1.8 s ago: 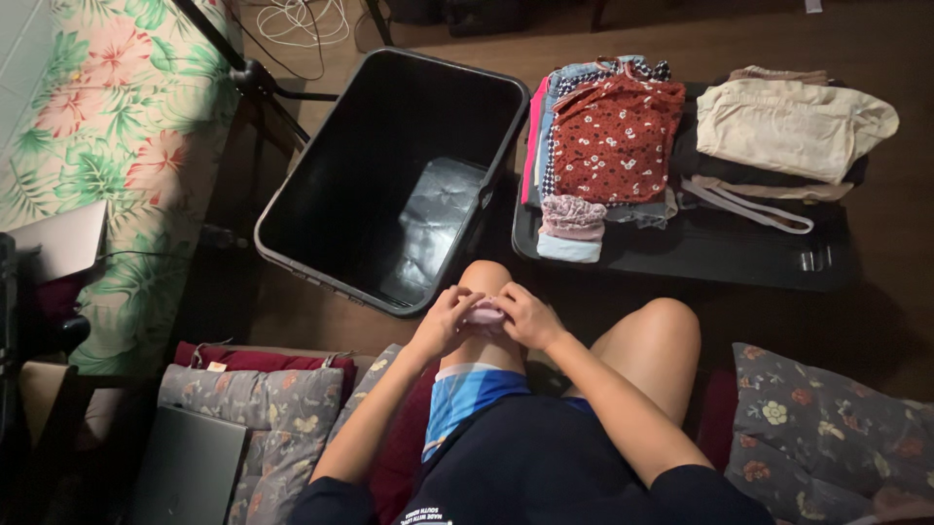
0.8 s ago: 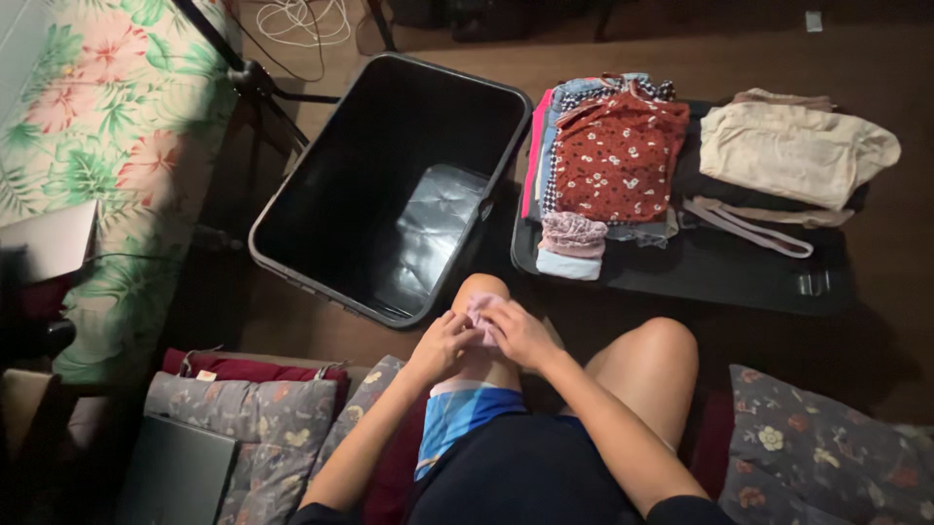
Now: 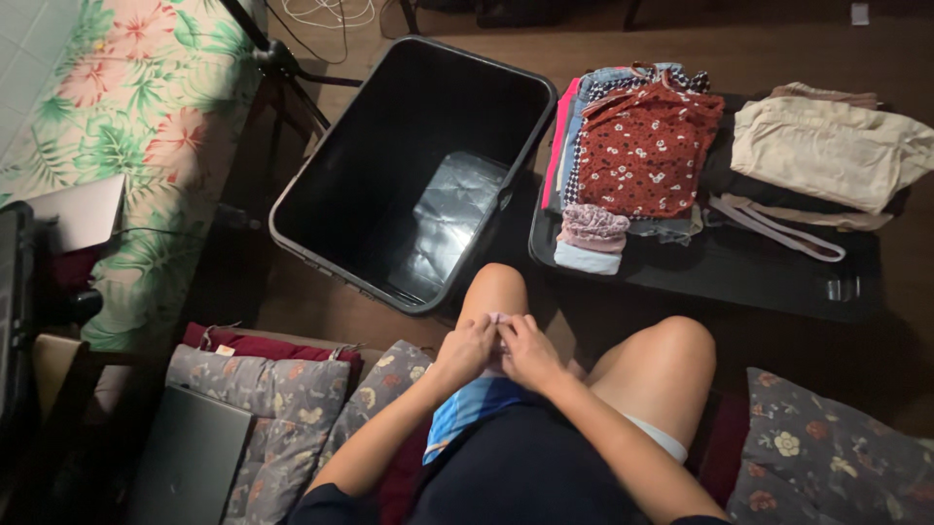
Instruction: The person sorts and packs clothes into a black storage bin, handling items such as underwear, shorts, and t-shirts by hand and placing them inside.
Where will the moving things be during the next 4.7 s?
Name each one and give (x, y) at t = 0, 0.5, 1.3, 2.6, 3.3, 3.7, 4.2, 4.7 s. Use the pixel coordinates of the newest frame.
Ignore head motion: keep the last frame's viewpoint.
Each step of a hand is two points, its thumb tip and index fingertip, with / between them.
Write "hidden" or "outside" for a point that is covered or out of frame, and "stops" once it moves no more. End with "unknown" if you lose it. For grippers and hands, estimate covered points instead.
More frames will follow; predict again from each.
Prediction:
pink underwear: (499, 327) (497, 329) (495, 333) (496, 347) (517, 289) (552, 250) (619, 221) (619, 218)
left hand: (488, 344)/(493, 323) (496, 343)/(484, 327) (474, 348)/(486, 328) (486, 339)/(479, 334) (513, 302)/(519, 274) (535, 253)/(530, 223) (610, 179)/(604, 178) (579, 183)/(602, 199)
right hand: (505, 348)/(496, 320) (502, 352)/(499, 336) (501, 341)/(488, 329) (505, 367)/(501, 335) (535, 313)/(537, 279) (547, 271)/(551, 245) (625, 240)/(599, 226) (666, 235)/(626, 203)

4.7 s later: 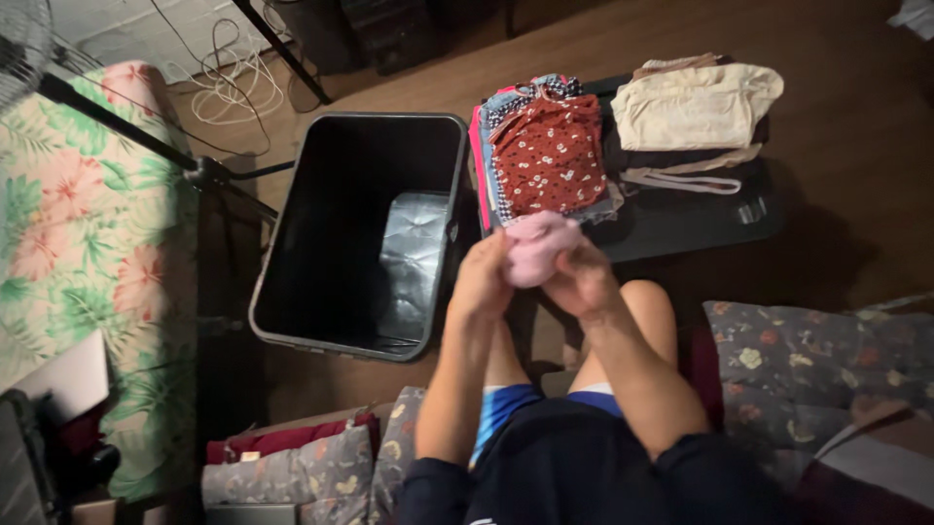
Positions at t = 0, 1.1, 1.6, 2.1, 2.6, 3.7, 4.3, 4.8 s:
pink underwear: (537, 246) (563, 230) (603, 207) (629, 242) (657, 192) (576, 224) (542, 196) (537, 219)
left hand: (496, 225)/(521, 230) (528, 225)/(529, 226) (580, 216)/(589, 175) (617, 225)/(627, 191) (604, 217)/(571, 187) (538, 204)/(547, 202) (526, 199)/(521, 192) (521, 219)/(515, 212)
right hand: (572, 254)/(534, 236) (605, 215)/(572, 201) (635, 219)/(598, 185) (664, 217)/(610, 189) (735, 197)/(691, 143) (630, 219)/(601, 181) (569, 192)/(573, 179) (557, 218)/(556, 208)

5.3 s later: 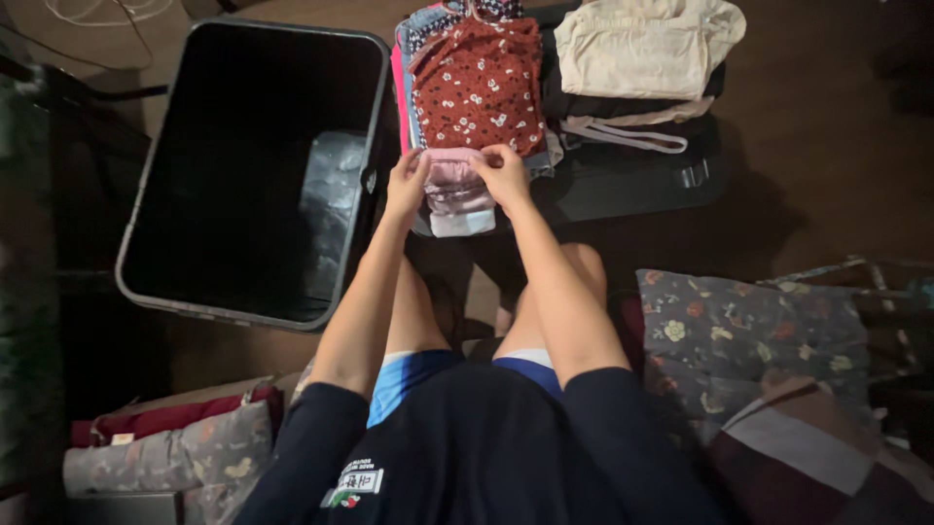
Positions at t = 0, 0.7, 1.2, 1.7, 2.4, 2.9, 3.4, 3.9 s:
pink underwear: (452, 160) (448, 169) (447, 168) (449, 170) (453, 170) (445, 164) (396, 188) (335, 233)
floral patterned underwear: (457, 184) (457, 184) (457, 184) (457, 184) (457, 184) (457, 184) (447, 187) (437, 190)
black storage bin: (257, 171) (257, 171) (259, 190) (278, 150) (277, 153) (282, 173) (284, 181) (284, 181)
left hand: (432, 159)/(425, 149) (393, 228)/(363, 216) (303, 305)/(272, 321) (361, 247)/(342, 279) (401, 270)/(389, 247) (405, 292)/(402, 266) (385, 244)/(387, 220) (328, 231)/(334, 228)
right hand: (474, 160)/(482, 155) (474, 188)/(465, 156) (464, 194)/(463, 154) (467, 193)/(465, 155) (469, 190)/(466, 157) (465, 182)/(460, 149) (417, 206)/(422, 199) (449, 215)/(446, 187)

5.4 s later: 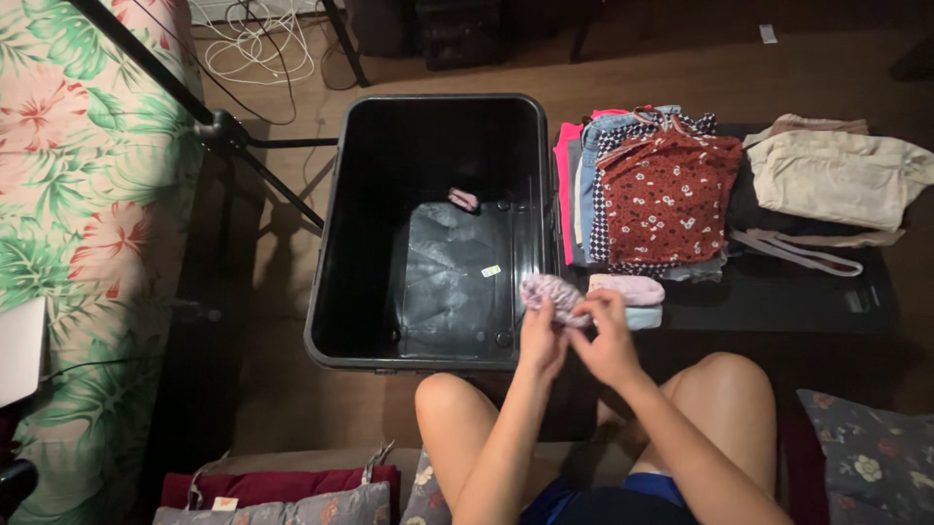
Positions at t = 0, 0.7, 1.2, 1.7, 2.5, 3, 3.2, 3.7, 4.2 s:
floral patterned underwear: (552, 298) (521, 237) stops
pale lilac underwear: (629, 287) (626, 286) (641, 276) (537, 310) (530, 209) stops
light blue underwear: (642, 316) (642, 316) (642, 316) (642, 316) (642, 312) (559, 284) (445, 238) stops
peach underwear: (598, 283) (598, 283) (598, 283) (598, 283) (598, 283) (598, 283) (598, 283) (632, 299) (580, 325)
left hand: (547, 297)/(555, 286) (520, 257)/(476, 253) (621, 342)/(610, 320) (533, 295)/(543, 298) (597, 329)/(589, 313) (529, 269)/(545, 272) (514, 250)/(484, 267) (557, 347)/(544, 329) (582, 324)/(573, 309)
right hand: (571, 330)/(578, 313) (646, 306)/(655, 285) (654, 287)/(654, 268) (615, 349)/(620, 322) (641, 325)/(641, 298) (650, 339)/(664, 306) (654, 325)/(673, 288) (641, 310)/(647, 288) (599, 348)/(595, 316)

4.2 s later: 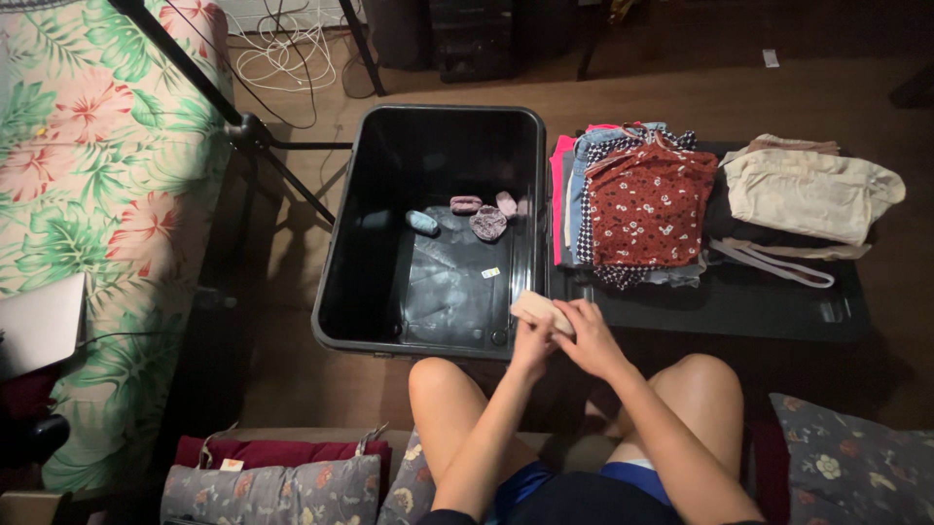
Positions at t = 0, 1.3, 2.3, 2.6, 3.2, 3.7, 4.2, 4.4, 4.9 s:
peach underwear: (541, 311) (490, 225) stops
left hand: (551, 316)/(545, 303) (489, 283)/(443, 281) (529, 339)/(497, 315) (522, 337)/(492, 313) (526, 334)/(498, 309) (528, 311)/(497, 288) (518, 298)/(489, 273) (506, 297)/(480, 276) (488, 269)/(462, 250)
right hand: (561, 335)/(559, 306) (567, 382)/(564, 364) (534, 336)/(530, 308) (530, 332)/(523, 307) (535, 331)/(528, 307) (534, 307)/(535, 273) (526, 294)/(520, 265) (513, 293)/(508, 267) (496, 267)/(491, 246)

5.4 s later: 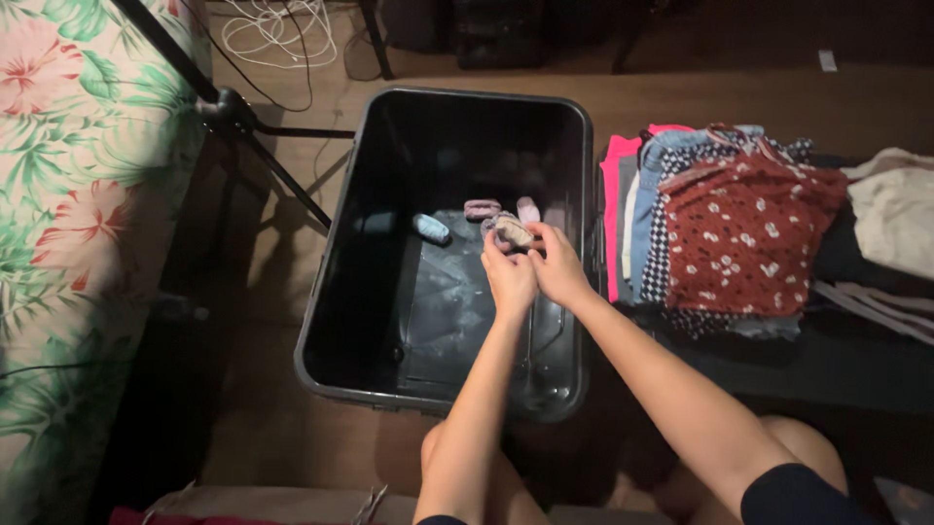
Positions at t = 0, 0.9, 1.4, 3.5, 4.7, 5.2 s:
peach underwear: (514, 232) (514, 232) (514, 232) (514, 232) (502, 279) (486, 297)
black storage bin: (452, 251) (452, 251) (452, 251) (447, 288) (454, 296) hidden
left hand: (517, 256)/(489, 230) (498, 257)/(473, 249) (503, 260)/(478, 256) (456, 439)/(444, 448) (482, 437)/(472, 444) unknown
right hand: (532, 252)/(530, 226) (509, 251)/(513, 231) (504, 258)/(505, 238) (496, 325)/(484, 297) (498, 286)/(509, 268) (481, 301)/(487, 287)

